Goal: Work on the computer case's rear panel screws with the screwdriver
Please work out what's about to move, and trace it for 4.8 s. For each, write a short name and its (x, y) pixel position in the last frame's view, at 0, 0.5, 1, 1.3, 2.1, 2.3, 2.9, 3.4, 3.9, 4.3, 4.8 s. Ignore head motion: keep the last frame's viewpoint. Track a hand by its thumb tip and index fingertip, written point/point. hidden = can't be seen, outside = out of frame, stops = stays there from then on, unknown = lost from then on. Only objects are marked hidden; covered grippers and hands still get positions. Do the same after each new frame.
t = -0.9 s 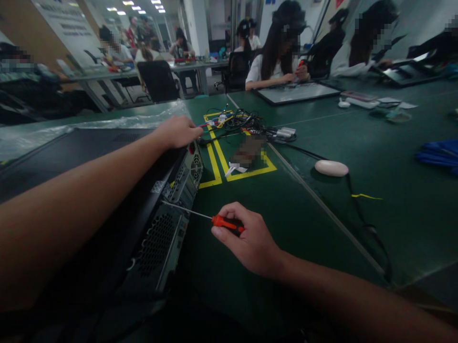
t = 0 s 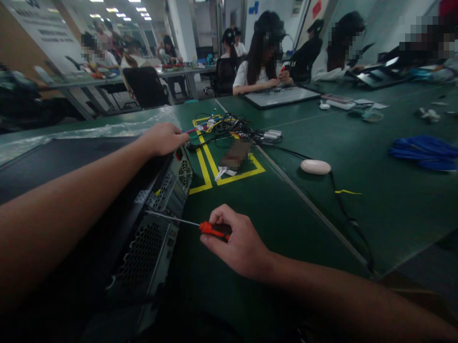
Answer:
right hand: (201, 240)/(210, 229) (203, 236)/(210, 231) (203, 236)/(210, 230) (203, 235)/(210, 231) (204, 236)/(208, 230) (203, 235)/(208, 229) (204, 236)/(209, 230) (205, 229)/(205, 231) (204, 237)/(209, 231) stops

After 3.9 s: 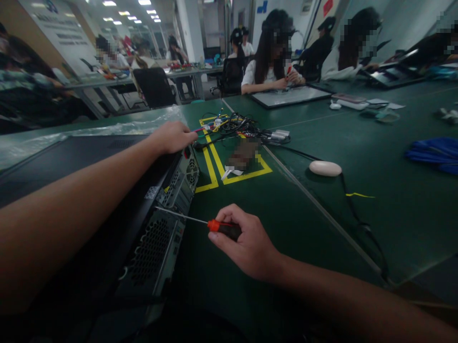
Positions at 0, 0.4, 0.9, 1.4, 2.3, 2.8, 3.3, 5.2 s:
left hand: (195, 137)/(191, 146) (195, 137)/(191, 145) (194, 136)/(191, 146) (198, 140)/(189, 142) (215, 168)/(216, 164) unknown

